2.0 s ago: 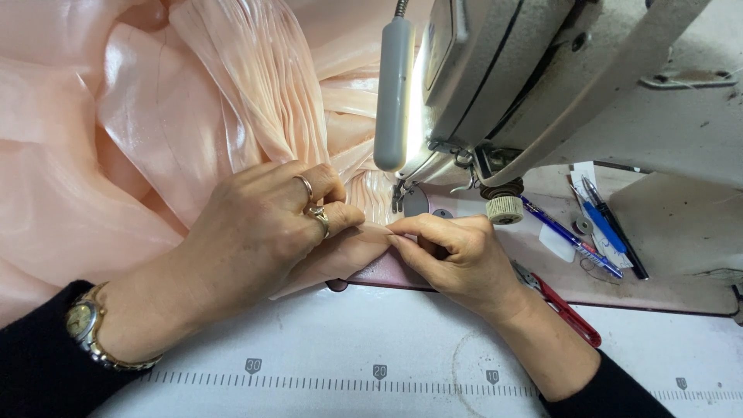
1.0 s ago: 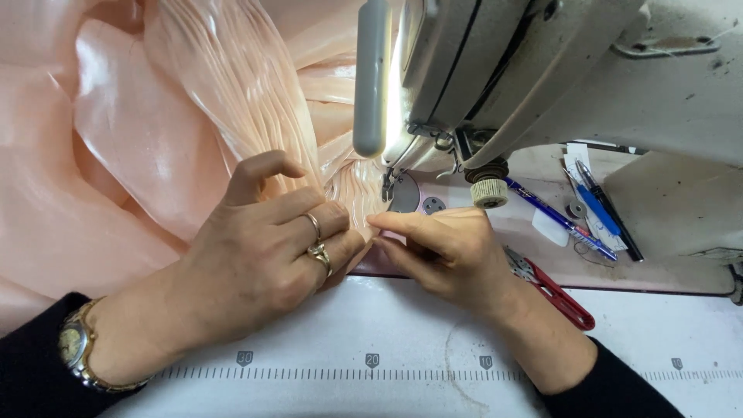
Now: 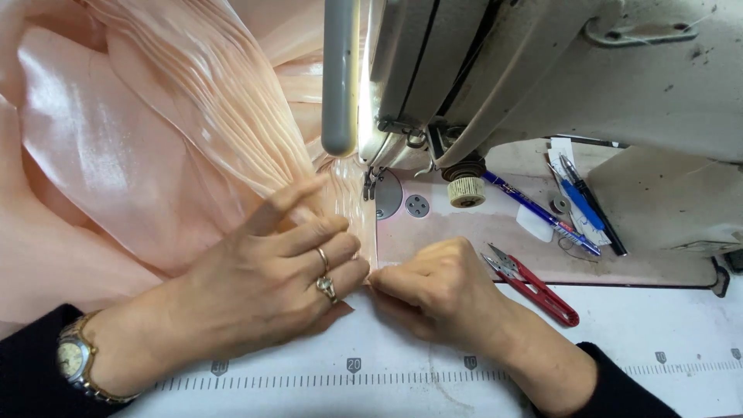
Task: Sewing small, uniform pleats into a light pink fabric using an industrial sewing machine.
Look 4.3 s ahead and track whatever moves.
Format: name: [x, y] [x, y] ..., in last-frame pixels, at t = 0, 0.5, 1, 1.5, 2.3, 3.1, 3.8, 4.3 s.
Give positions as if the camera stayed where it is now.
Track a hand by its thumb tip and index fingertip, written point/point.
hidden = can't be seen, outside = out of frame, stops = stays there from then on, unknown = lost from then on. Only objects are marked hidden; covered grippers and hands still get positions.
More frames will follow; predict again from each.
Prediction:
light pink pleated fabric: [172, 130] [192, 139] [201, 140] [190, 128] [187, 130] [200, 117] [179, 117] [177, 113]
left hand: [356, 274]/[347, 267] [356, 250]/[347, 246] [355, 248]/[357, 241] [360, 264]/[373, 245] [372, 265]/[365, 245] [371, 264]/[371, 244] [365, 245]/[370, 230] [365, 234]/[353, 233]
right hand: [371, 283]/[409, 303] [369, 276]/[404, 299] [374, 278]/[406, 302] [367, 281]/[408, 301] [366, 282]/[409, 300] [364, 273]/[406, 294] [370, 255]/[398, 278] [366, 252]/[402, 272]

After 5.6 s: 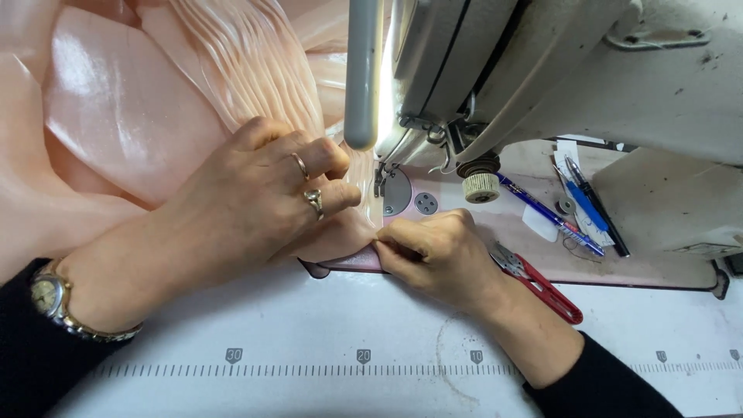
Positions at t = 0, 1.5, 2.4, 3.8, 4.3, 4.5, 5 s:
light pink pleated fabric: [174, 104] [154, 98] [166, 116] [220, 168] [178, 118] [183, 104] [190, 116]
left hand: [335, 189]/[337, 194] [312, 202]/[335, 218] [372, 232]/[329, 237] [374, 267]/[353, 271] [363, 268]/[337, 283] [368, 254]/[349, 266] [366, 258]/[347, 280]
right hand: [380, 238]/[398, 255] [378, 240]/[402, 254] [378, 239]/[395, 255] [379, 244]/[373, 229] [388, 249]/[379, 237] [376, 254]/[371, 239] [374, 255]/[370, 243]

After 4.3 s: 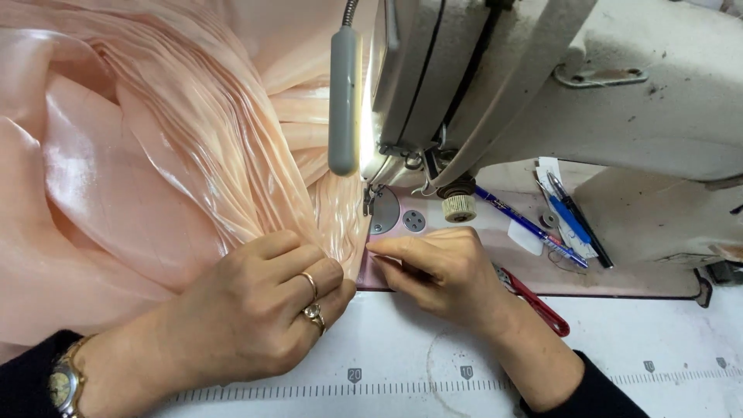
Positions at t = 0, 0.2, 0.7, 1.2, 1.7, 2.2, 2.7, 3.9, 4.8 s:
light pink pleated fabric: [174, 139] [179, 126] [186, 137] [188, 138] [193, 137] [207, 137] [211, 135] [199, 122] [193, 115]
left hand: [354, 279]/[330, 293] [359, 266]/[341, 277] [357, 269]/[339, 290] [369, 265]/[334, 290] [359, 250]/[333, 266] [371, 264]/[347, 251] [378, 261]/[363, 245] [367, 235]/[364, 229] [363, 218]/[353, 215]
right hand: [380, 258]/[370, 247] [368, 264]/[363, 249] [366, 265]/[362, 253] [374, 266]/[361, 255] [368, 282]/[378, 287] [367, 273]/[406, 293] [369, 276]/[406, 294] [373, 250]/[410, 269] [369, 234]/[387, 251]

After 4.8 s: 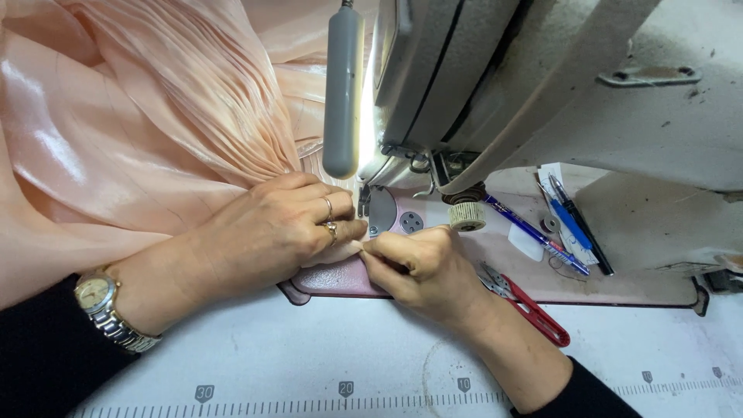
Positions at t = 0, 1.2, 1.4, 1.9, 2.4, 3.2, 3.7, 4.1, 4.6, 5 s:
light pink pleated fabric: [168, 122] [128, 110] [122, 108] [123, 111] [129, 134] [134, 133] [134, 132] [133, 135] [137, 139] [140, 146]
left hand: [355, 237]/[344, 233] [288, 214]/[310, 218] [304, 237]/[319, 237] [287, 226]/[298, 222] [334, 243]/[304, 277] [346, 248]/[309, 244] [341, 244]/[317, 244] [346, 245]/[315, 244] [347, 246]/[305, 249] [346, 258]/[318, 263]
right hand: [362, 253]/[381, 271] [365, 252]/[369, 261] [366, 251]/[370, 261] [365, 253]/[373, 262] [370, 252]/[368, 260] [365, 252]/[364, 262] [366, 250]/[364, 261] [367, 253]/[365, 260] [367, 251]/[364, 259] [353, 267]/[355, 251]

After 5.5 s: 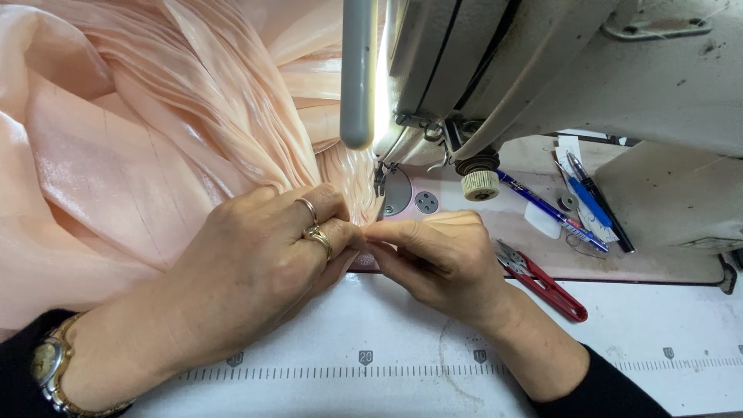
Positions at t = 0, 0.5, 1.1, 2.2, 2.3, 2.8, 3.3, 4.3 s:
light pink pleated fabric: [172, 125] [178, 128] [193, 126] [215, 135] [215, 136] [216, 142] [209, 133] [205, 121]
left hand: [362, 248]/[346, 242] [358, 249]/[373, 237] [352, 234]/[351, 233] [355, 315]/[309, 283] [364, 314]/[328, 277] [366, 289]/[326, 275] [368, 285]/[362, 243] [374, 265]/[368, 225]
right hand: [361, 249]/[360, 229] [372, 247]/[363, 240] [383, 279]/[388, 275] [378, 273]/[412, 288] [376, 272]/[397, 282] [380, 266]/[382, 275] [377, 269]/[412, 288] [382, 252]/[419, 268]

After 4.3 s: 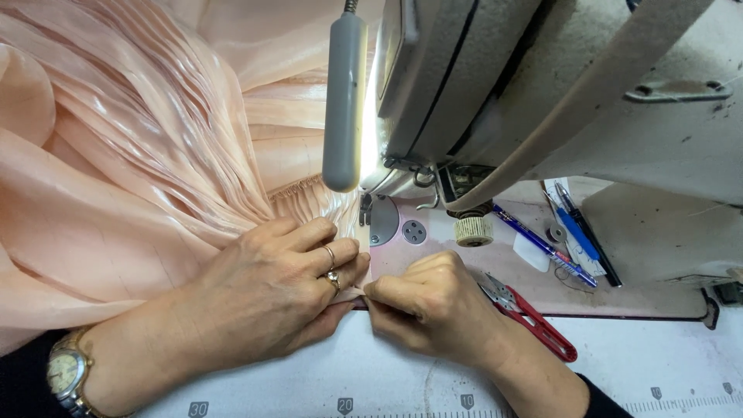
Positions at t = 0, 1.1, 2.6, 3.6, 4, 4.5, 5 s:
light pink pleated fabric: [174, 149] [167, 133] [120, 129] [94, 118] [103, 128] [120, 137] [117, 138]
left hand: [357, 306]/[352, 262] [354, 268]/[349, 243] [282, 244]/[288, 237] [277, 239]/[238, 246] [348, 271]/[289, 289] [344, 266]/[299, 257] [342, 254]/[303, 270]
right hand: [367, 292]/[405, 312] [369, 264]/[368, 270] [362, 263]/[362, 267] [360, 263]/[364, 270] [366, 261]/[366, 269] stops

